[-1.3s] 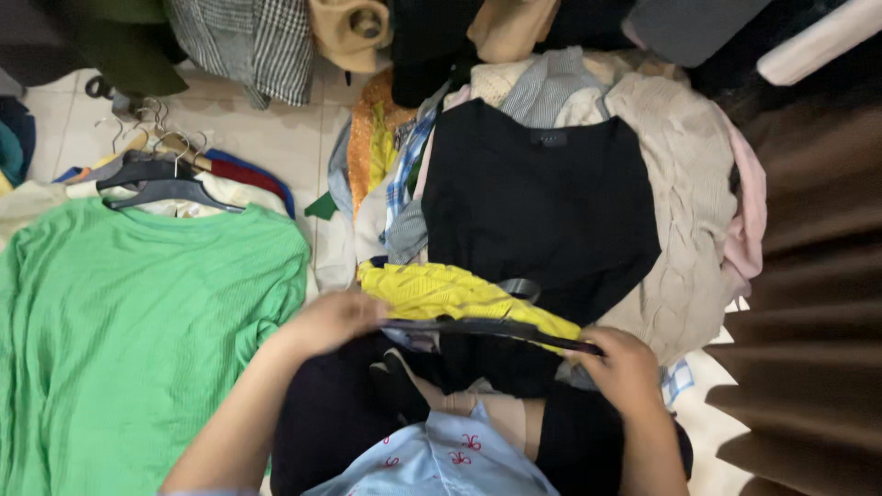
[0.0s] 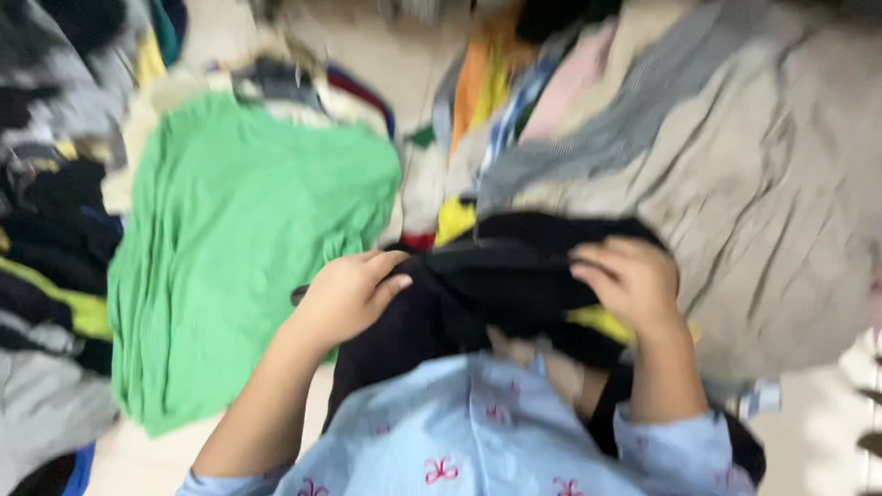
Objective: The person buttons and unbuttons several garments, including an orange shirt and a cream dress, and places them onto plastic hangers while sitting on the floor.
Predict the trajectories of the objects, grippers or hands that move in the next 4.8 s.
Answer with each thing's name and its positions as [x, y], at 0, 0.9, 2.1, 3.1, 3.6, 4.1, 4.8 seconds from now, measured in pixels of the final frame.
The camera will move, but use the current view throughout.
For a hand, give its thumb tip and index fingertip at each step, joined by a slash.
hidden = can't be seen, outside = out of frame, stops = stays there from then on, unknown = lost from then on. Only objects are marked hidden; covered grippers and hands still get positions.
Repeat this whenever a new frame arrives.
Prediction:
black sleeveless top: [503, 282] [507, 278] [486, 291] outside [255, 29] [244, 248] [241, 231]
black plastic hanger: [475, 258] [469, 259] [449, 270] hidden hidden hidden [310, 72]
left hand: [408, 285]/[411, 262] [384, 334]/[379, 318] [378, 315]/[370, 296] [392, 239]/[396, 212] [121, 361]/[131, 337] [79, 397]/[72, 391] [268, 268]/[232, 253]
right hand: [578, 271]/[582, 258] [489, 252]/[516, 213] [561, 265]/[553, 239] unknown

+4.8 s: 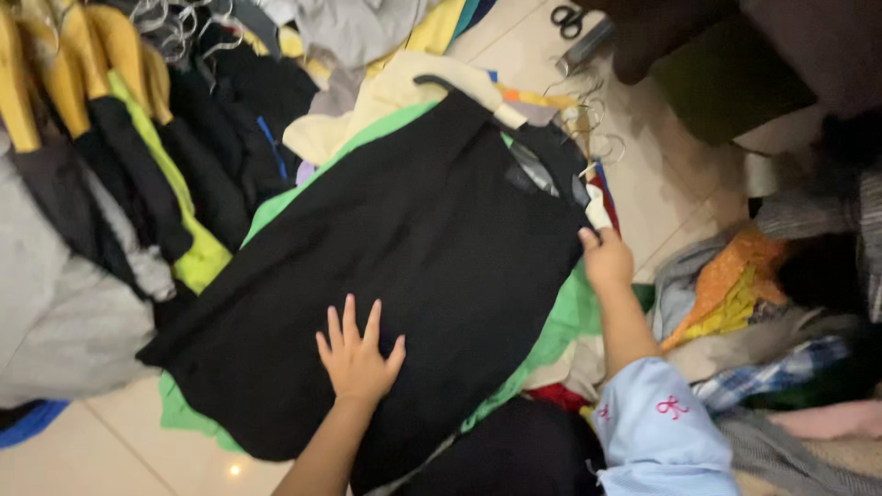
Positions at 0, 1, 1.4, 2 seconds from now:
black sleeveless top: [386, 276] [398, 291] [390, 294] [398, 272]
left hand: [402, 350]/[380, 312] [471, 386]/[458, 340] [486, 396]/[471, 345] [404, 336]/[359, 287]
right hand: [588, 235]/[600, 244] [531, 349]/[532, 364] [510, 376]/[503, 372] [538, 307]/[528, 315]

